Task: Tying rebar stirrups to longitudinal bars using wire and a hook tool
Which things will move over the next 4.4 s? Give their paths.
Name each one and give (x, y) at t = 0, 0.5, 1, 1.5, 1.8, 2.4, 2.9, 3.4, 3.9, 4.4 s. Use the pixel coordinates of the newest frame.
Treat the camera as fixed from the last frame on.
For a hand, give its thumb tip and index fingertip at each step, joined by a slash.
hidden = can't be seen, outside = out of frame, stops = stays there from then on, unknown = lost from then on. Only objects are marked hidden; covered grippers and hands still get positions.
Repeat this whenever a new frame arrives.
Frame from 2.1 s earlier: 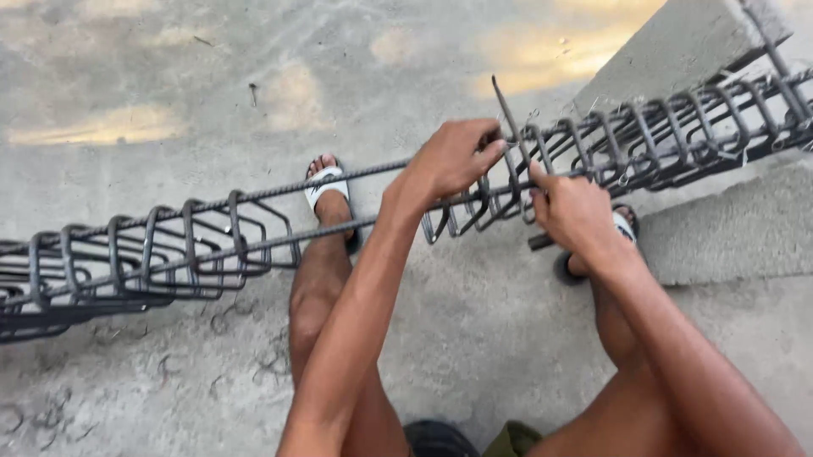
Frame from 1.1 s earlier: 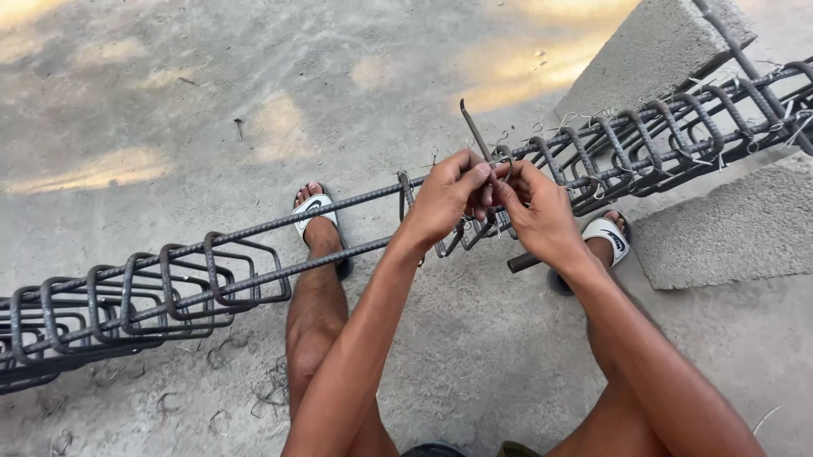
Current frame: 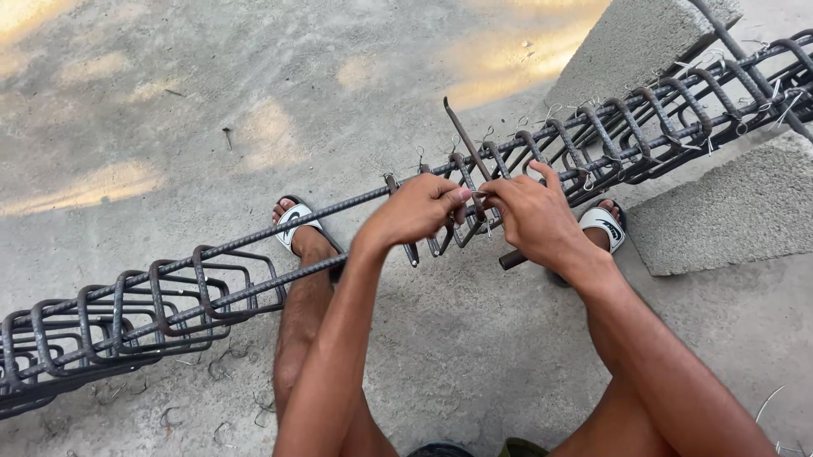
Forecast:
thin silver tie wire: (479, 194) (486, 199) (480, 205) (481, 217) (485, 232) (472, 208) (474, 210) (478, 211) (477, 239) (455, 214)
left hand: (464, 191)/(458, 226) (471, 195)/(472, 217) (468, 197)/(443, 238) (469, 214)/(440, 242) (474, 224)/(460, 250) (461, 203)/(467, 205) (464, 209)/(468, 212) (466, 204)/(466, 214) (464, 233)/(461, 244) (432, 199)/(434, 227)
right hand: (497, 200)/(488, 192) (513, 189)/(495, 183) (513, 195)/(496, 202) (493, 222)/(481, 223) (492, 237)/(509, 263) (482, 211)/(488, 205) (488, 221)/(488, 216) (496, 224)/(493, 219) (504, 238)/(495, 245) (478, 224)/(476, 216)

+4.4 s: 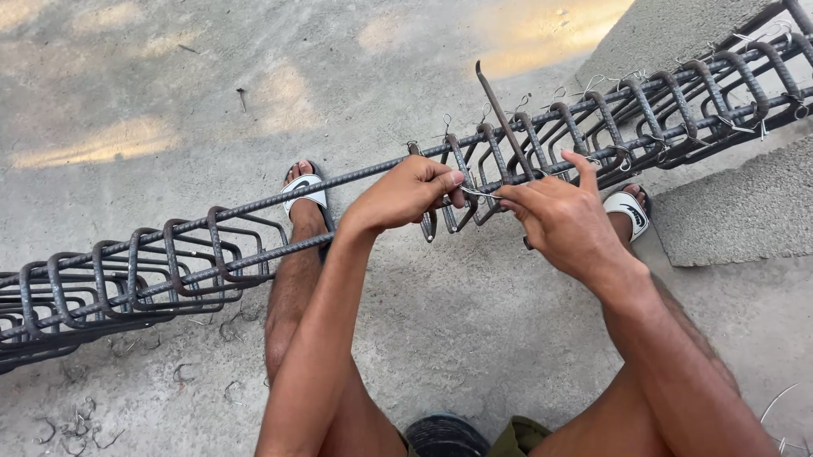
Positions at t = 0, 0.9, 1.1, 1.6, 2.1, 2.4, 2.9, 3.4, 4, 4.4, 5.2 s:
thin silver tie wire: (480, 193) (499, 187) (501, 184) (481, 182) (490, 182) (480, 202) (484, 199) (476, 202) (459, 204) stops
left hand: (457, 176)/(457, 206) (499, 169)/(493, 195) (499, 172)/(493, 194) (458, 152)/(457, 182) (459, 151)/(454, 183) (440, 172)/(442, 173) (412, 189)/(398, 199) (429, 198)/(428, 211) (417, 185)/(419, 202) (432, 191)/(429, 184) (431, 182)/(422, 193)
right hand: (504, 205)/(502, 197) (501, 187)/(518, 213) (504, 184)/(518, 207) (508, 206)/(505, 198) (533, 204)/(523, 191) (518, 229)/(513, 224) (507, 242)/(516, 246) (472, 224)/(472, 223) (475, 213)/(474, 216) (477, 209)/(480, 211) (477, 204)/(485, 206)

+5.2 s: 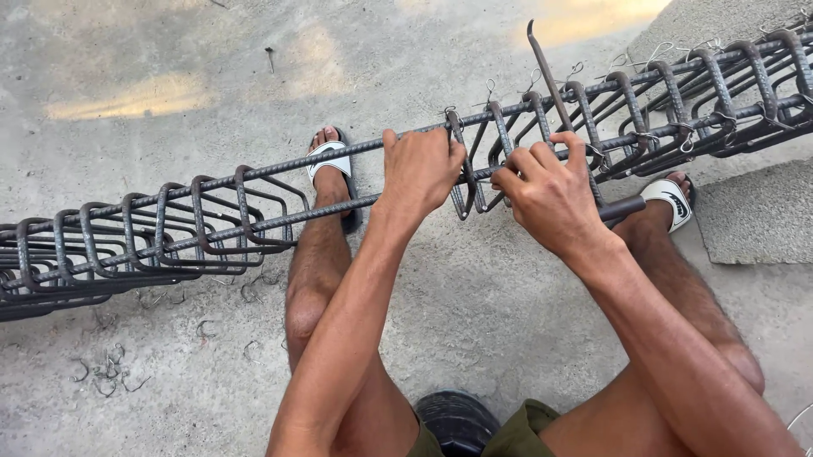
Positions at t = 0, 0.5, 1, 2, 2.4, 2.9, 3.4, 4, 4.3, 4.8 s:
T-handled metal hook tool: (567, 123) (567, 123) (567, 123) (567, 123) (556, 121) (620, 242) (566, 272) (565, 266) (569, 256) (555, 266)
thin silver tie wire: (484, 176) (486, 174) (488, 171) (499, 164) (497, 163) (508, 170) stops
left hand: (454, 149)/(443, 162) (476, 185)/(462, 165) (498, 180)/(445, 165) (485, 172)/(438, 165) (477, 161)/(448, 176) (456, 176)/(447, 175) (465, 162)/(458, 168) stops
right hand: (501, 177)/(509, 179) (497, 156)/(502, 163) (487, 175)/(484, 160) (518, 157)/(518, 137) (559, 180)/(585, 120) (676, 296)/(653, 226) (624, 319)/(597, 275) (621, 313)/(588, 270) (622, 301)/(585, 254) (603, 330)/(582, 280)

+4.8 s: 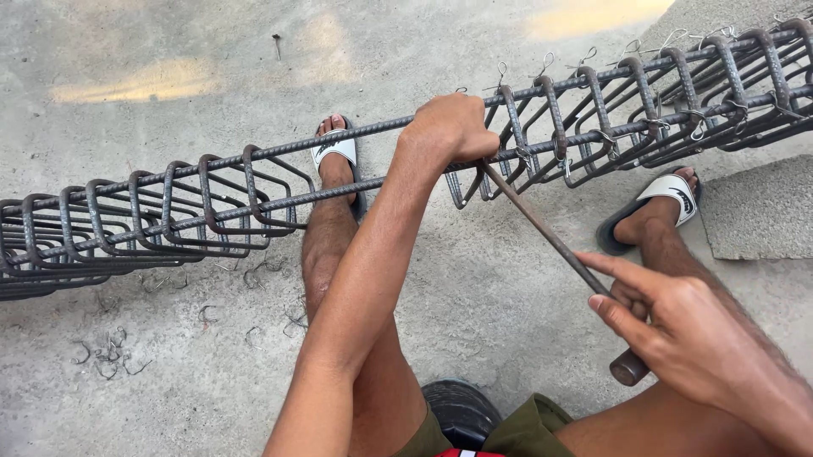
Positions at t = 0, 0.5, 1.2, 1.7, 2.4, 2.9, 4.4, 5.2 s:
T-handled metal hook tool: (559, 246) (557, 254) (566, 240) (544, 252) (544, 254) (543, 255) (538, 260) (568, 207)
thin silver tie wire: (513, 154) (512, 158) (517, 152) (514, 153) (497, 158) (496, 160) (496, 162) (510, 159)
left hand: (471, 150)/(466, 153) (475, 154)/(470, 147) (479, 156)/(480, 150) (474, 148)/(476, 147) (474, 150)/(470, 148) (474, 153)/(472, 149) (478, 153)/(476, 150) (482, 172)/(463, 166)
right hand: (604, 313)/(585, 264) (601, 316)/(585, 280) (651, 316)/(638, 255) (623, 324)/(565, 261) (608, 337)/(569, 264) (586, 328)/(567, 267) (560, 346)/(551, 275) (577, 288)/(578, 219)

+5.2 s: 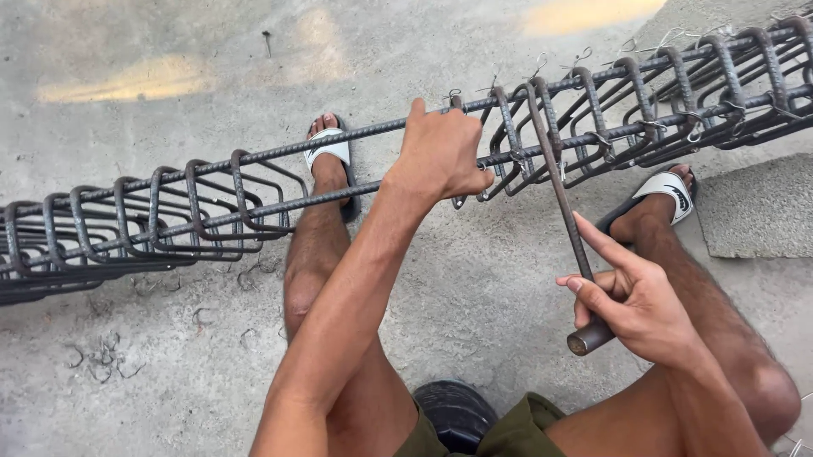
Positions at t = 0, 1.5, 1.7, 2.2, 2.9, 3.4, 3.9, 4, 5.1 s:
T-handled metal hook tool: (564, 207) (552, 252) (557, 248) (556, 246) (583, 199) (573, 226) (605, 222) (597, 195) (595, 211)
thin silver tie wire: (504, 159) (485, 155) (483, 160) (476, 167) (496, 155) (496, 155) (512, 147) (509, 143) (502, 152)
left hand: (476, 171)/(457, 166) (489, 136)/(468, 143) (490, 141)/(479, 151) (484, 141)/(470, 157) (479, 132)/(468, 151) (466, 135)/(464, 137) (508, 137)/(495, 137) (499, 137)/(477, 122) (485, 175)/(470, 150)
right hand: (574, 289)/(574, 218) (584, 324)/(563, 261) (606, 320)/(580, 264) (606, 317)/(596, 255) (609, 268)/(607, 222) (603, 286)/(598, 238) (654, 298)/(652, 241) (639, 265)/(638, 214) (639, 274)/(627, 228)

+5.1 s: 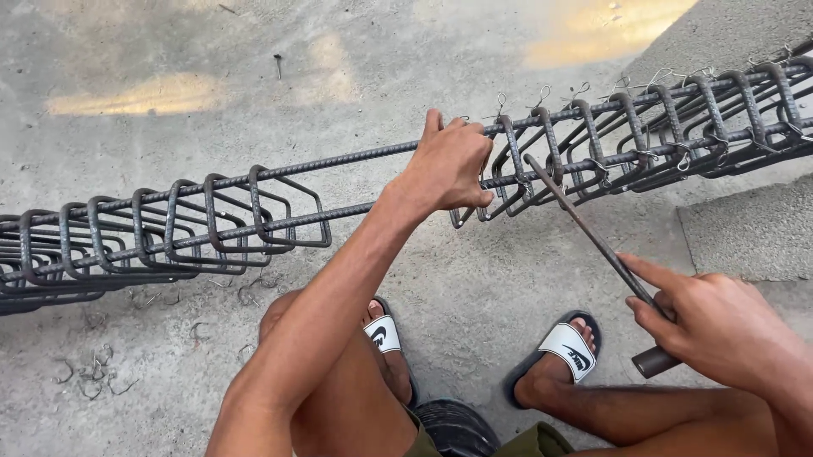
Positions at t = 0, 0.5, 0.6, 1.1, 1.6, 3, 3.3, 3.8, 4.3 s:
T-handled metal hook tool: (597, 242) (583, 265) (584, 265) (578, 268) (565, 268) (562, 272) (555, 269) (578, 230) (561, 226)
thin silver tie wire: (506, 182) (492, 181) (492, 186) (489, 180) (482, 178) (483, 182) (478, 184) (485, 187) (485, 187)
left hand: (489, 202)/(475, 178) (493, 187)/(470, 178) (485, 196)/(465, 182) (491, 172)/(473, 175) (487, 165)/(472, 172) (488, 159)/(476, 169) (487, 162)/(470, 172) (450, 100)/(446, 107) (481, 113)/(458, 132)
right hand: (641, 308)/(629, 261) (636, 337)/(614, 281) (641, 340)/(616, 279) (636, 342)/(614, 288) (620, 339)/(595, 280) (613, 344)/(576, 281) (607, 342)/(574, 281) (619, 314)/(597, 239) (606, 305)/(581, 235)

